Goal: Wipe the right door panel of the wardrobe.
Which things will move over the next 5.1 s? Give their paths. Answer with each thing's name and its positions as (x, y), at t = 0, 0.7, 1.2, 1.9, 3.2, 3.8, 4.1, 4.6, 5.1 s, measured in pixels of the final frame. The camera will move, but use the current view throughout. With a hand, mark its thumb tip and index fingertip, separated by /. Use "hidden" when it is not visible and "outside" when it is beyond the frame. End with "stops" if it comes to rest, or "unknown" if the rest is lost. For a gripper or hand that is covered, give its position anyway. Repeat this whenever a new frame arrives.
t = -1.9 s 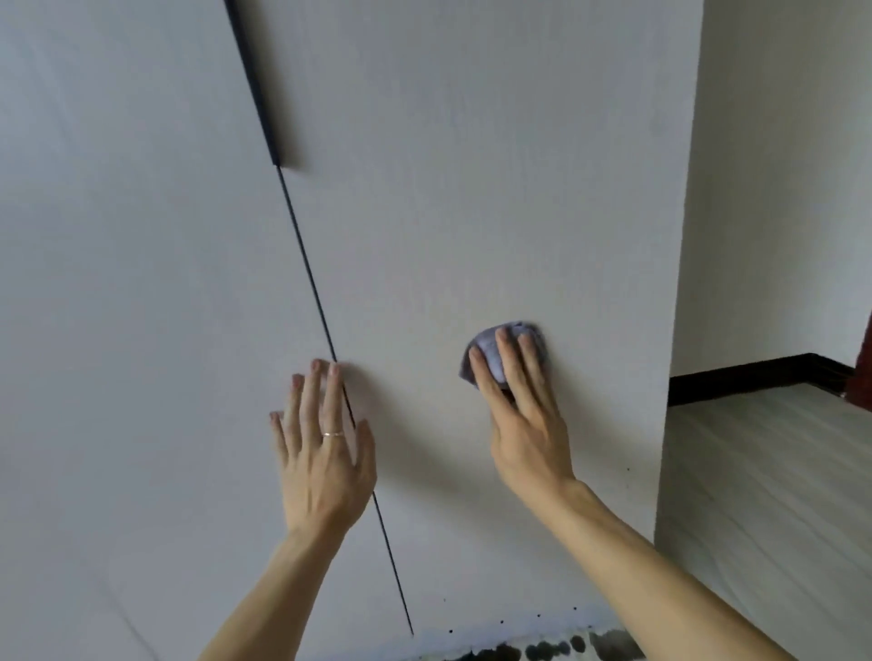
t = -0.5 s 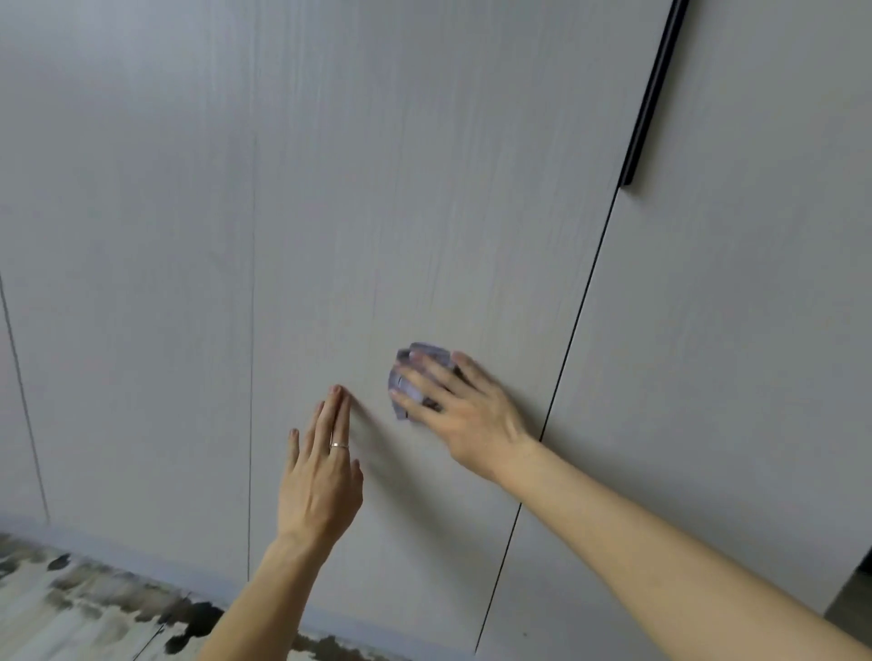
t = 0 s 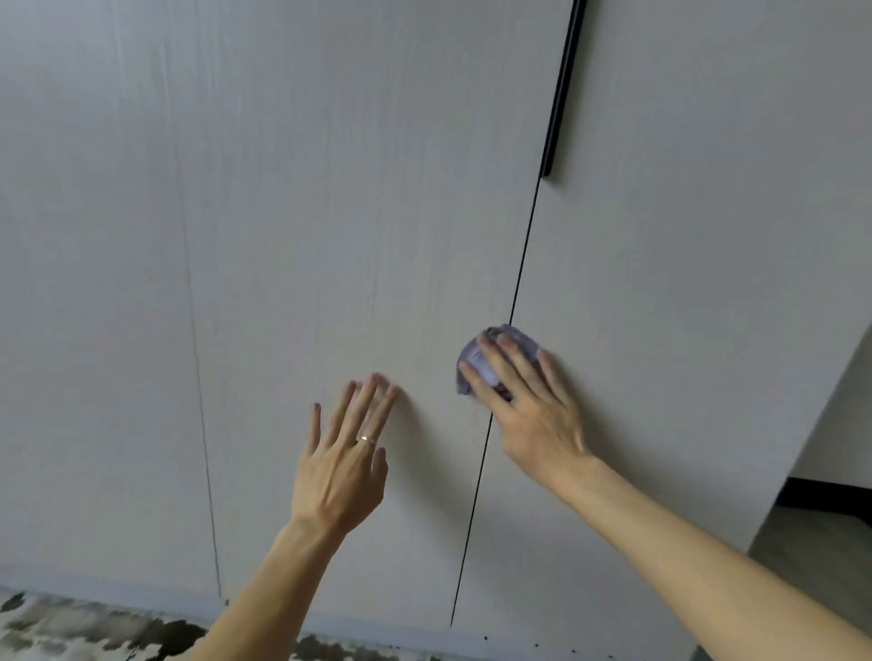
purple-gray rag: (496, 361) (572, 430) (740, 472) (723, 578) (698, 633) outside outside outside (553, 655)
left hand: (378, 456)/(383, 385) (486, 484)/(472, 425) (515, 482)/(494, 425) (553, 481)/(506, 424) (536, 498)/(506, 434) (488, 531)/(489, 458) (492, 524)/(486, 457) (496, 526)/(482, 459) (474, 534)/(475, 468)
right hand: (512, 393)/(475, 355) (586, 455)/(550, 420) (721, 494)/(734, 453) (708, 568)/(727, 562) (701, 619)/(710, 634) (657, 644)/(655, 651) (665, 660)/(656, 648) outside/(607, 660) (551, 660)/(551, 649)

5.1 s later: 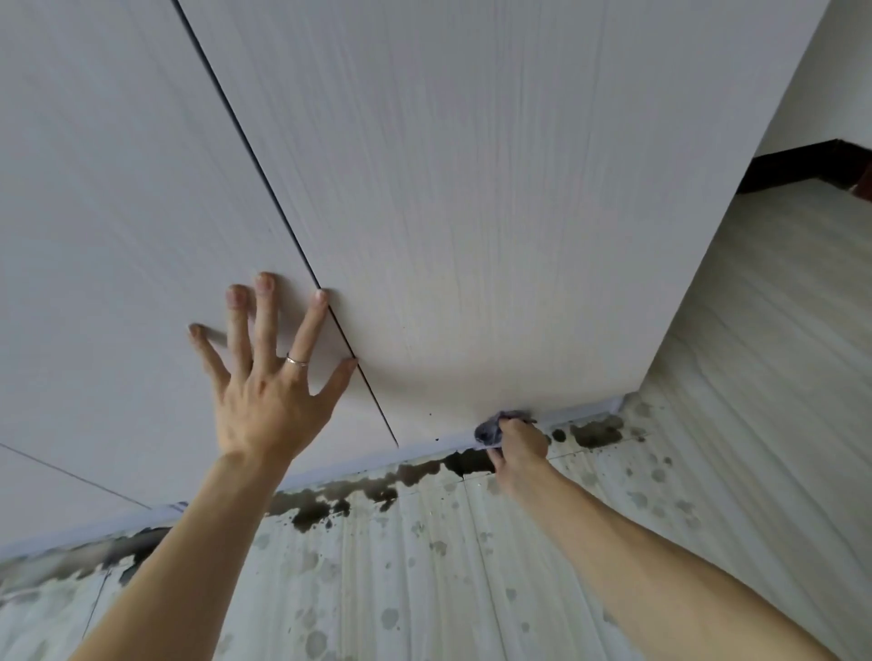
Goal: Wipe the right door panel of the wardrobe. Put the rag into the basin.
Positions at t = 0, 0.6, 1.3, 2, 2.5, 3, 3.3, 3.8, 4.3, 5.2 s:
purple-gray rag: (500, 428) (499, 429) (411, 403) (376, 268) (322, 393) (293, 412) (101, 183) (509, 464) (683, 484) hidden
left hand: (352, 366)/(314, 288) (340, 370)/(311, 297) (336, 368)/(310, 303) (299, 412)/(283, 336) (207, 511)/(221, 416) (210, 517)/(218, 424) (178, 475)/(159, 381) (364, 458)/(375, 390) (462, 505)/(462, 483) unknown
right hand: (499, 432)/(497, 424) (490, 430)/(493, 423) (405, 392)/(421, 396) (378, 282)/(364, 262) (329, 394)/(305, 391) (315, 421)/(276, 411) (122, 207)/(69, 157) (511, 463)/(512, 470) (688, 460)/(690, 469) unknown

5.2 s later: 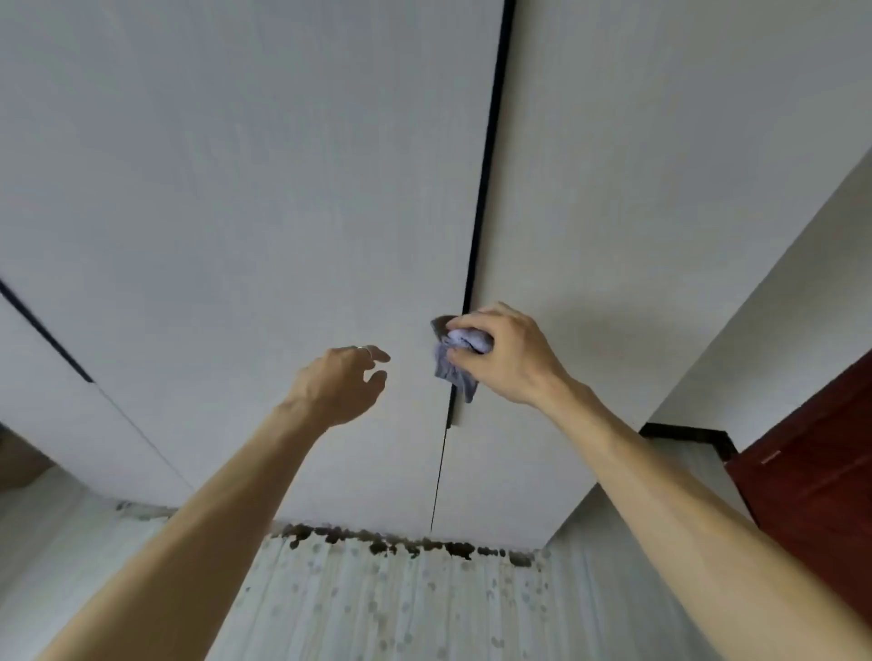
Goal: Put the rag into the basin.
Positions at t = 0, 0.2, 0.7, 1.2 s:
purple-gray rag: (461, 352) (343, 362) (4, 413) outside
left hand: (382, 370)/(389, 356) (270, 383)/(279, 371) outside outside
right hand: (455, 352)/(452, 336) (332, 368)/(327, 340) outside outside

